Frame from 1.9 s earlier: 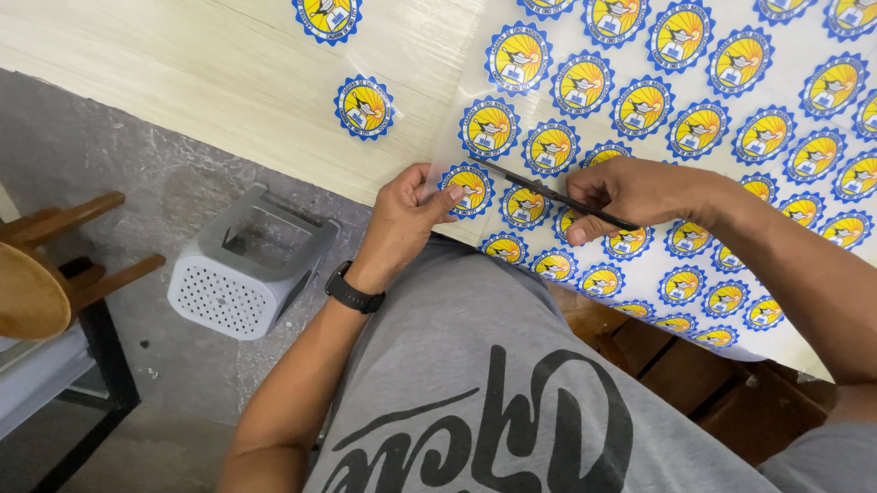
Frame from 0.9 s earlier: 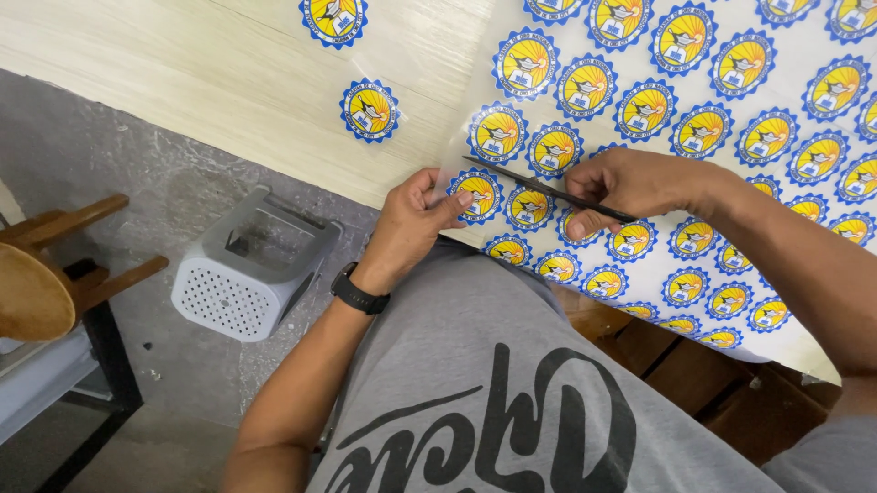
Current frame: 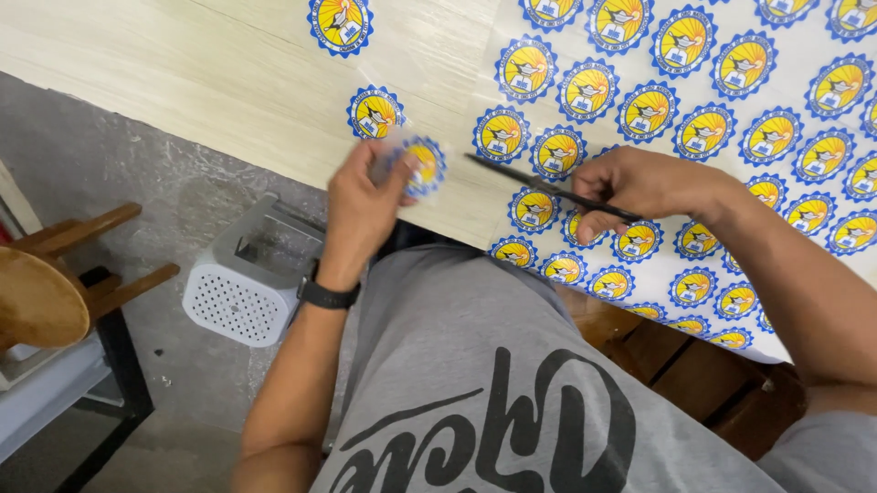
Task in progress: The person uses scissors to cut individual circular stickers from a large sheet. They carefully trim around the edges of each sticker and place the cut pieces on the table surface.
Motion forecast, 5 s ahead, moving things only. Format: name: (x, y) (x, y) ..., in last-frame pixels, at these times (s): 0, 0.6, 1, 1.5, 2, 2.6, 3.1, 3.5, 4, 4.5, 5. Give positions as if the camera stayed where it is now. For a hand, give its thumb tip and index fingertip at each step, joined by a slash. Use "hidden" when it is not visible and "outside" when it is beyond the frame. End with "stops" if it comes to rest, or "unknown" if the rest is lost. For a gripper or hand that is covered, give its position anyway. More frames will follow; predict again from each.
black scissors: (551, 189) (608, 149) (587, 159) (611, 142) (587, 133) (586, 129) (585, 130) (575, 128) (575, 126) (571, 118) (540, 123)
large sheet of round stickers: (682, 162) (682, 162) (677, 152) (653, 173) (645, 187) stops
round blue and yellow sticker: (418, 166) (380, 130) stops
round blue and yellow sticker: (502, 136) (493, 121) (484, 120) (479, 128) (480, 129) (480, 129) (482, 130) (486, 132) (485, 134) (484, 140) (481, 142)
left hand: (415, 160)/(401, 156) (500, 131)/(470, 106) (484, 124)/(457, 106) (481, 132)/(467, 114) (483, 134)/(471, 126) (482, 136)/(472, 121) (485, 137)/(473, 121) (488, 138)/(476, 125) (487, 139)/(476, 125) (487, 147)/(475, 128) (486, 148)/(474, 134)
right hand: (574, 239)/(592, 220) (620, 215)/(626, 205) (628, 208)/(639, 201) (654, 190)/(665, 183) (621, 180)/(642, 168) (619, 178)/(633, 167) (618, 179)/(638, 170) (612, 182)/(630, 169) (613, 175)/(629, 165) (617, 161)/(630, 150) (574, 163)/(590, 152)

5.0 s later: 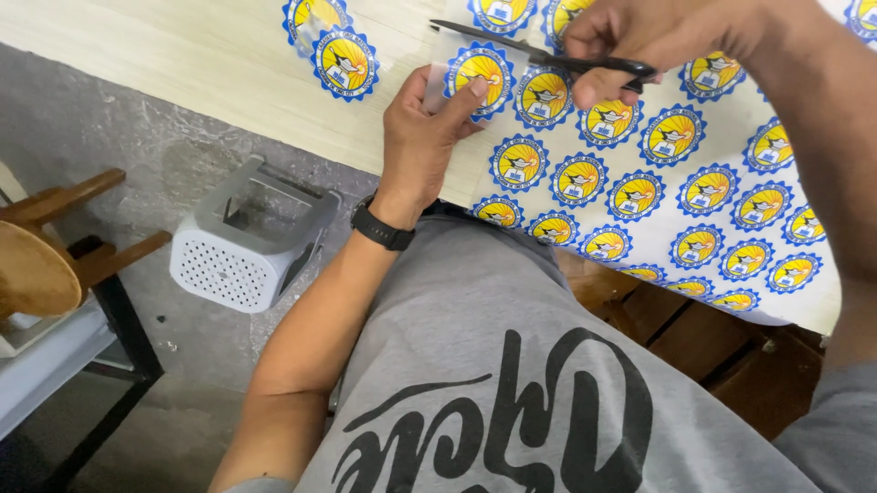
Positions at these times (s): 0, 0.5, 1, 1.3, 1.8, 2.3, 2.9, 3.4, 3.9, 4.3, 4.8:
black scissors: (545, 58) (637, 19) (681, 21) (643, 53) (652, 55) (608, 48) (610, 34) (600, 34) (589, 47) (587, 49) (576, 35)
large sheet of round stickers: (665, 129) (670, 134) (667, 135) (665, 137) (659, 140) (658, 144) stops
round blue and yellow sticker: (478, 81) (372, 43) (352, 52) stops
round blue and yellow sticker: (502, 7) (502, 7) (493, 18) (488, 23) (477, 47) (480, 53) (480, 54) (481, 56) (484, 57) stops
left hand: (482, 86)/(470, 70) (374, 3)/outside unknown
right hand: (583, 104)/(601, 91) (638, 73)/(646, 79) (656, 59)/(666, 80) (671, 117)/(685, 104) (687, 116)/(700, 104) (643, 103)/(667, 84) (660, 87)/(677, 70) (651, 83)/(660, 72) (630, 95)/(638, 87) (630, 95)/(639, 85) (618, 72)/(627, 64)

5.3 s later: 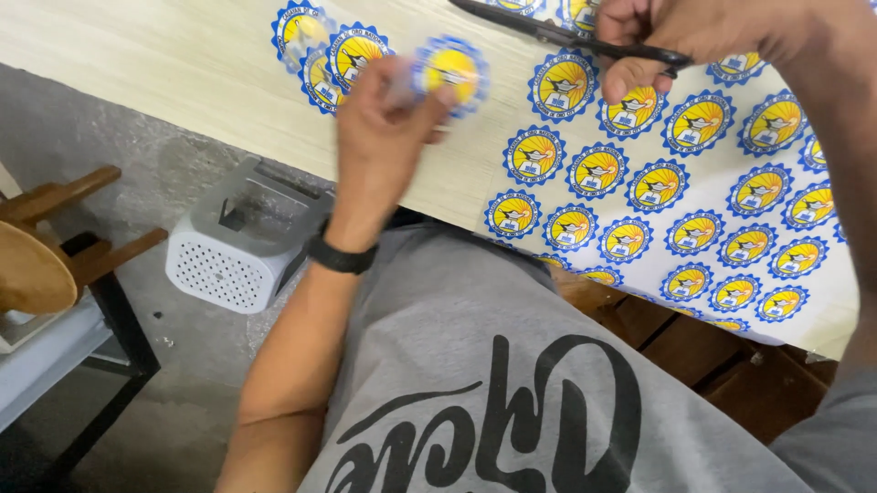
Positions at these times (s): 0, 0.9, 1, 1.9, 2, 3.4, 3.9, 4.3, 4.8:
black scissors: (569, 38) (634, 108) (623, 126) (666, 185) (550, 219) (558, 139) (580, 172) (563, 150) (564, 152)
large sheet of round stickers: (671, 156) (708, 170) (702, 185) (679, 177) (676, 178) (687, 180) (672, 233) (667, 243) (681, 226)
round blue and yellow sticker: (449, 75) (376, 35) stops
round blue and yellow sticker: hidden (497, 21) (511, 49) (484, 170) (488, 174) (501, 173) (518, 169) (510, 156) (502, 154)
left hand: (451, 93)/(422, 70) outside (526, 55)/outside (490, 167)/(476, 153) (499, 170)/(485, 156) (511, 169)/(492, 149) (517, 168)/(503, 155) (506, 159)/(499, 132) (500, 158)/(492, 124)
right hand: (610, 95)/(626, 77) (603, 139)/(615, 142) (598, 161)/(610, 166) (645, 215)/(620, 242) (544, 264)/(531, 271) (534, 144)/(533, 179) (553, 130)/(566, 165) (547, 119)/(552, 166) (547, 110)/(545, 136)

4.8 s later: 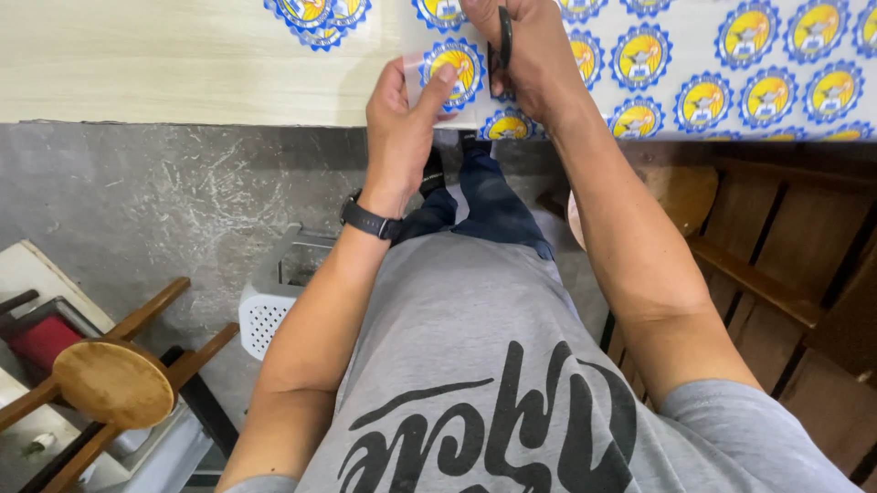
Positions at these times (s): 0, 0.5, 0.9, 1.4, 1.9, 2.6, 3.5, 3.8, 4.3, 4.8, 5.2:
black scissors: (502, 41) (497, 19) (497, 9) outside (487, 20) (478, 31) (454, 3) outside outside outside outside
large sheet of round stickers: (651, 66) (655, 43) (658, 37) (662, 32) (610, 32) (610, 32) (610, 32) (613, 28) stops
round blue and yellow sticker: (345, 7) (345, 7) (345, 7) (345, 7) (345, 7) (336, 28) (317, 57) stops
round blue and yellow sticker: (451, 74) (450, 78) (451, 80) (453, 88) (444, 97) (430, 110) (430, 110) (437, 108) (424, 113) stops
left hand: (447, 72)/(435, 56) (447, 73)/(433, 63) (449, 74)/(437, 67) (453, 82)/(439, 70) (462, 90)/(452, 89) (422, 82)/(367, 44) (388, 93)/(359, 74) (412, 71)/(394, 76) (422, 104)/(422, 98) stops
right hand: (464, 1)/(481, 38) outside/(475, 24) outside/(479, 16) outside/(468, 0) outside/(478, 30) outside/(471, 46) (433, 3)/(456, 51) (439, 0)/(461, 55) outside/(454, 37) outside/(454, 31) outside/(457, 24)

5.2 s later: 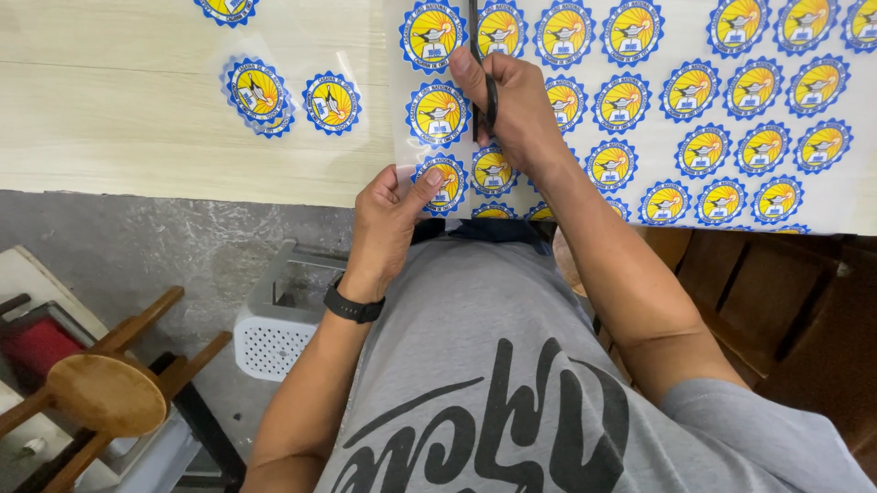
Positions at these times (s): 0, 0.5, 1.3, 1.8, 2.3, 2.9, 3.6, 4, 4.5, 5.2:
black scissors: (477, 58) (476, 30) (481, 21) (479, 14) outside outside (561, 171) (515, 189) (500, 180) (499, 179)
large sheet of round stickers: (625, 108) (625, 109) (627, 108) (626, 110) (630, 107) (637, 98) (582, 112) (577, 150) (579, 172) (580, 167)
round blue and yellow sticker: (438, 185) (438, 185) (439, 192) (437, 195) (435, 205) (431, 212) (403, 212) (400, 221) (398, 243) (396, 245)
left hand: (438, 175)/(436, 161) (436, 175)/(435, 161) (437, 181)/(438, 176) (436, 184)/(437, 179) (433, 194)/(436, 185) (432, 198)/(436, 187) (417, 192)/(422, 191) (406, 198)/(416, 191) stops
right hand: (454, 58)/(475, 96) (452, 28)/(477, 78) (456, 4)/(469, 62) outside/(459, 45) outside/(458, 16) outside (597, 197)/(619, 202) (551, 221)/(569, 207) (534, 211)/(556, 194) (538, 212)/(561, 189)

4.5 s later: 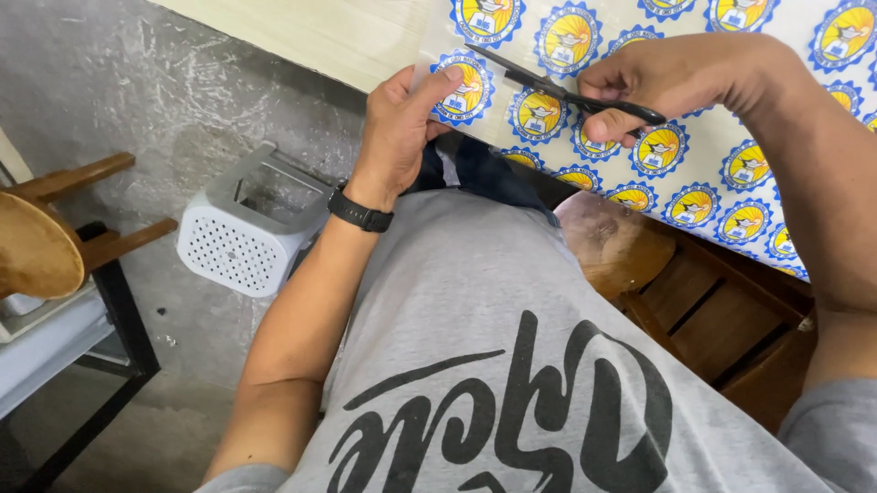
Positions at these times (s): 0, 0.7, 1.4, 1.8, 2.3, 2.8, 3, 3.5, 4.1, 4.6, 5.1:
black scissors: (562, 93) (559, 94) (563, 99) (558, 90) (534, 82) (591, 39) (627, 22) (614, 79) (572, 51) (570, 51) (566, 57)
large sheet of round stickers: (658, 103) (659, 99) (660, 94) (661, 97) (665, 95) (675, 101) (675, 101) (657, 104) (644, 107) stops
round blue and yellow sticker: (460, 88) (457, 87) (464, 86) (465, 88) (468, 90) outside outside stops
left hand: (456, 74)/(461, 79) (460, 77)/(465, 78) (470, 82)/(472, 83) (465, 82)/(473, 81) (468, 84)/(471, 89) outside (498, 27)/outside (471, 22)/(452, 46) (454, 49)/(451, 41) (454, 53)/(452, 43) (456, 56)/(453, 46)
right hand: (589, 137)/(612, 131) (590, 141)/(618, 128) (595, 146)/(613, 136) (595, 137)/(615, 128) (564, 130)/(584, 115) (610, 107)/(616, 90) (611, 83)/(629, 74) (637, 138)/(651, 131) (592, 103)/(624, 92) (594, 104)/(626, 91) (594, 109)/(618, 98)

